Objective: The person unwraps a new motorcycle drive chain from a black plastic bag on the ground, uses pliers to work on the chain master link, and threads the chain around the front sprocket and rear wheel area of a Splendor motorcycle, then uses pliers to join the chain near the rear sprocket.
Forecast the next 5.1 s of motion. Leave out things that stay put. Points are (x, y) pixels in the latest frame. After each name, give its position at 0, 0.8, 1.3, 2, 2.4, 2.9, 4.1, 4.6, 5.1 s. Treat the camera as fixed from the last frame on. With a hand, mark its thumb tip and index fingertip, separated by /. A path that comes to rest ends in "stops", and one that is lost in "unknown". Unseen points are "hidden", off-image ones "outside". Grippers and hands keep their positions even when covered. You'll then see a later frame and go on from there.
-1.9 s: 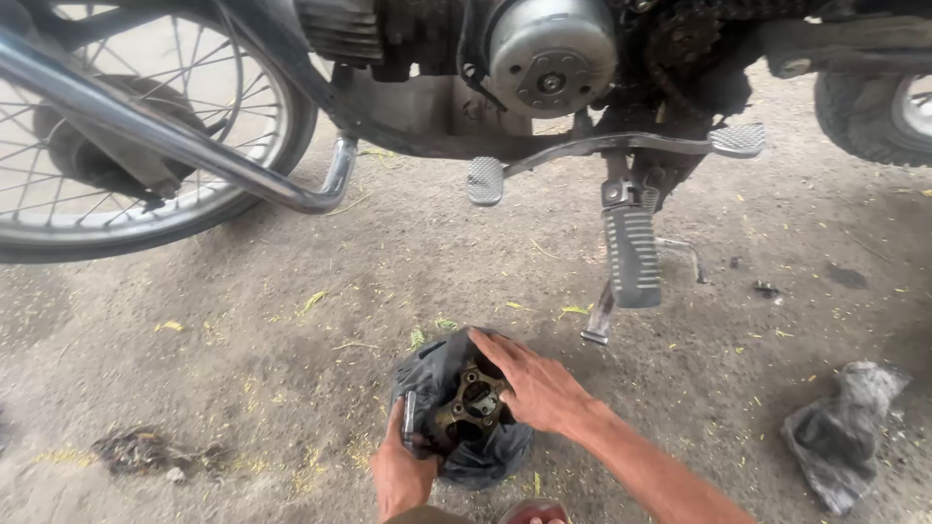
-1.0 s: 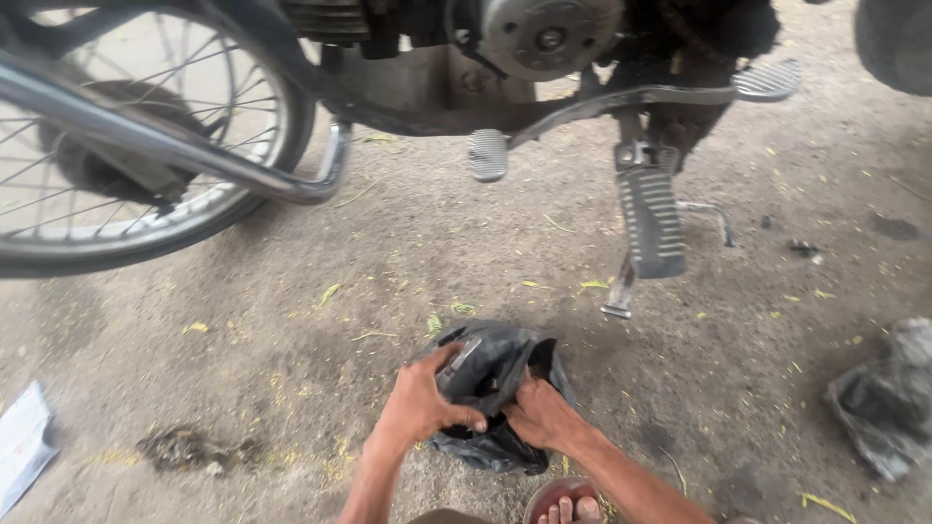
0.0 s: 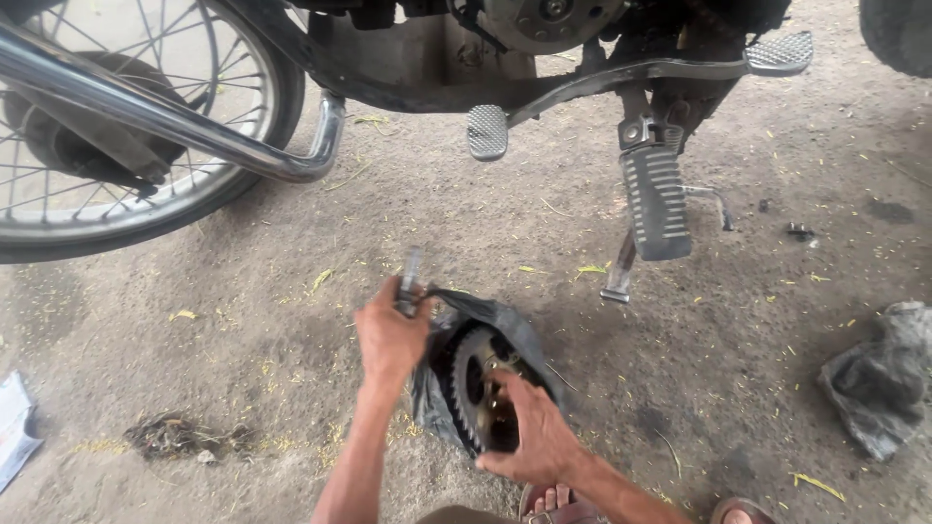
black plastic bag: (481, 376) (468, 390) (465, 383) (464, 385) (478, 387) (482, 393) (480, 388) (483, 392) (469, 392)
large toothed sprocket: (488, 390) (544, 337) (593, 349) (596, 365) stops
red-handled pliers: (409, 285) (368, 307) (356, 311) (399, 402) (401, 392) (388, 409) (386, 376) (427, 364) (373, 356)
left hand: (427, 300)/(416, 296) (396, 318)/(382, 315) (396, 316)/(374, 325) (457, 414)/(406, 425) (425, 413)/(407, 406) (420, 406)/(400, 427) (404, 368)/(393, 393) (439, 377)/(423, 372) (394, 362)/(386, 372)
right hand: (490, 462)/(500, 374) (532, 408)/(540, 307) (564, 402)/(570, 370) (494, 511)/(486, 452) (527, 491)/(506, 443) (544, 379)/(509, 360) (535, 362)/(504, 345) (486, 376)/(469, 355) (515, 401)/(506, 385)

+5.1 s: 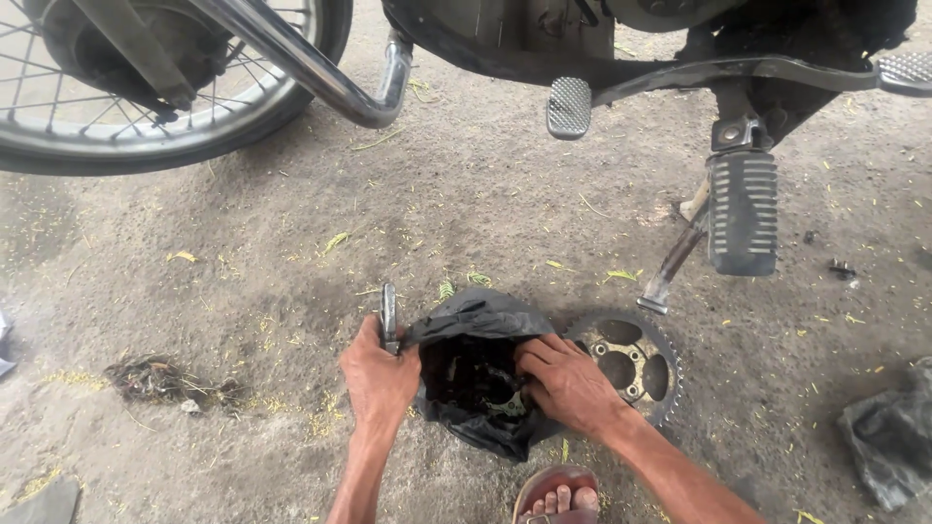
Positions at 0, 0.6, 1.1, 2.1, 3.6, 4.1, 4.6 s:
black plastic bag: (484, 373) (493, 383) (494, 378) (492, 371) (499, 358) stops
red-handled pliers: (389, 322) (413, 341) (405, 350) (395, 334) (395, 360) (556, 361) (568, 385)
motorcycle drive chain: (466, 378) (466, 378) (483, 395) (538, 403) (577, 365) (610, 373) (605, 390)
left hand: (410, 331)/(400, 340) (437, 351)/(419, 362) (430, 364)/(410, 374) (423, 346)/(407, 355) (450, 375)/(422, 374) (567, 367)/(560, 350) (568, 401)/(572, 364)
right hand: (530, 389)/(523, 371) (526, 468)/(514, 464) (493, 425)/(501, 416) (522, 423)/(527, 394) (534, 381)/(540, 382) (580, 376)/(560, 361) (585, 368)/(585, 390)

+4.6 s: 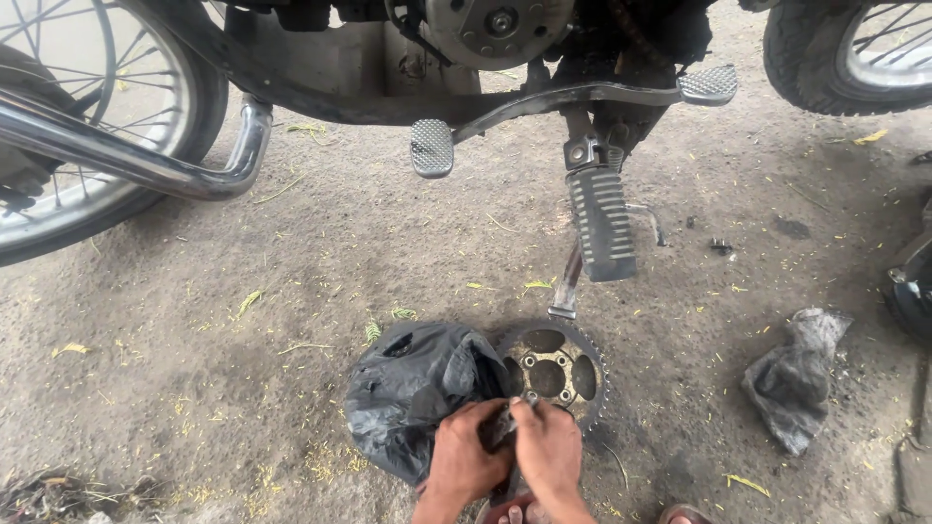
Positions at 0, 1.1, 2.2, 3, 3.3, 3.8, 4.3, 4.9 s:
red-handled pliers: (504, 422) (525, 449) (544, 417) (526, 450) (399, 459) (335, 520) outside outside
motorcycle drive chain: (505, 431) (472, 449) (429, 472) (341, 508) outside outside outside outside
left hand: (504, 440)/(503, 401) (479, 463)/(479, 453) (421, 477)/(445, 484) unknown
right hand: (519, 402)/(525, 422) (491, 448)/(492, 451) (582, 441)/(592, 426) (565, 456)/(556, 420) (440, 470)/(450, 424) outside/(353, 481) outside/(341, 490) (350, 496)/(340, 480)

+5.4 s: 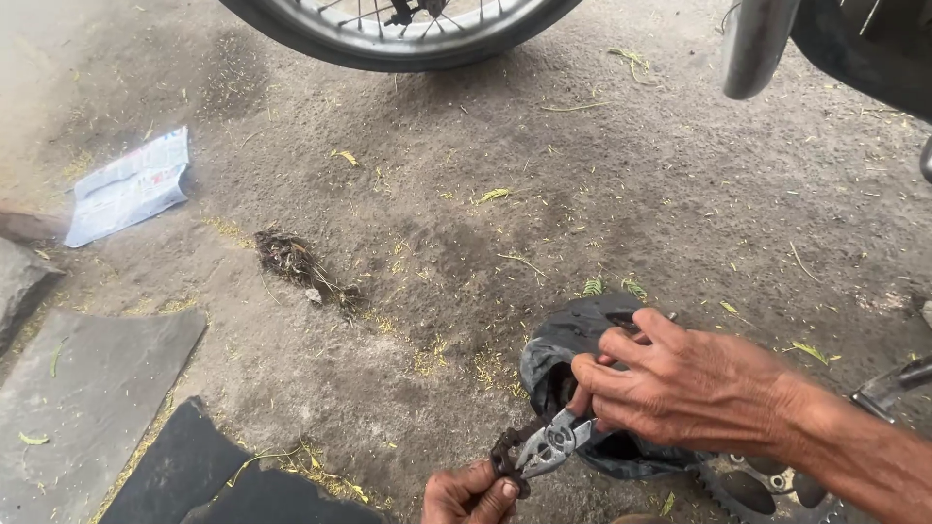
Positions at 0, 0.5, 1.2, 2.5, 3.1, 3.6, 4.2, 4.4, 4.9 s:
red-handled pliers: (572, 428) (577, 434) (564, 451) (580, 455) (578, 455) (581, 499) (572, 418) (624, 383) (609, 361)
motorcycle drive chain: (507, 450) (506, 454) (493, 460) (508, 458) (493, 445) (435, 439) (452, 348) (448, 292) (424, 256)
left hand: (510, 480)/(517, 473) (508, 486)/(515, 477) (493, 499)/(501, 487) (512, 500)/(519, 498) (494, 494)/(501, 489) (420, 480)/(423, 462) (426, 384)/(442, 381) (421, 338)/(437, 338) (401, 297)/(394, 316)
right hand: (607, 427)/(588, 378) (613, 430)/(624, 388) (599, 456)/(584, 416) (621, 458)/(622, 409) (618, 483)/(640, 434) outside/(643, 520) (619, 460)/(647, 482) (665, 438)/(682, 460) (680, 402)/(632, 422)

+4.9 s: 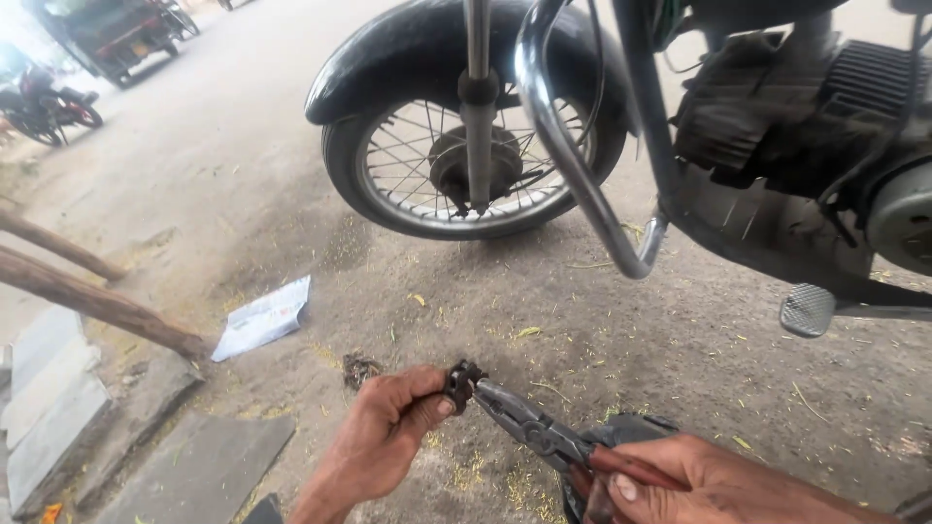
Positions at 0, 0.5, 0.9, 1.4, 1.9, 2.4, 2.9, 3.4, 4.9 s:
red-handled pliers: (575, 450) (570, 469) (594, 503) outside outside outside outside outside hidden
motorcycle drive chain: (465, 380) (464, 402) (480, 441) (496, 461) (510, 461) (509, 448) (514, 472) (527, 475) (534, 442)
left hand: (451, 402)/(446, 414) (455, 429)/(452, 437) (465, 473)/(491, 452) (472, 488)/(486, 478) (471, 482)/(507, 467) (496, 474)/(494, 479) (491, 495)/(508, 480) (509, 496)/(496, 510) (511, 456)/(524, 449)
right hand: (613, 474)/(597, 498) (605, 490)/outside outside outside unknown

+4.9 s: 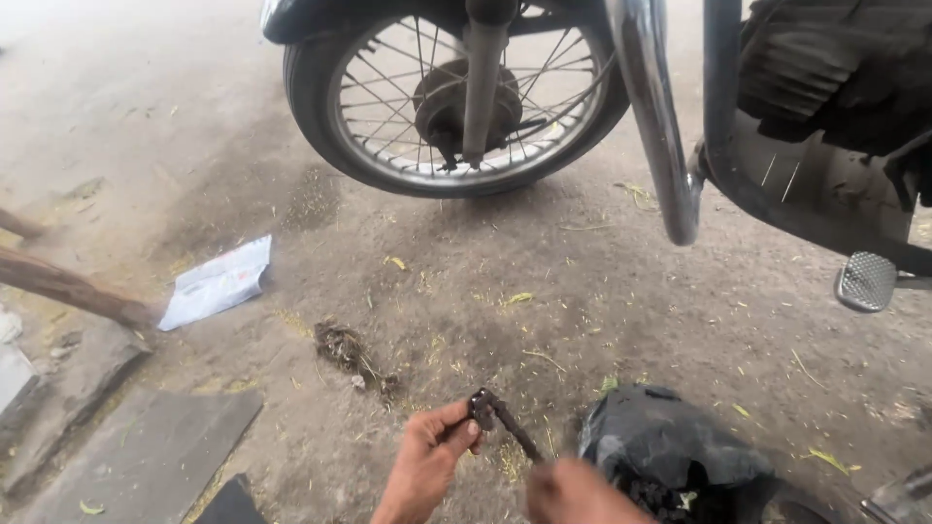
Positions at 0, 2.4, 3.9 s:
motorcycle drive chain: (498, 412) (499, 434) (449, 458)
left hand: (474, 426)/(488, 419) (474, 445)/(494, 434) unknown

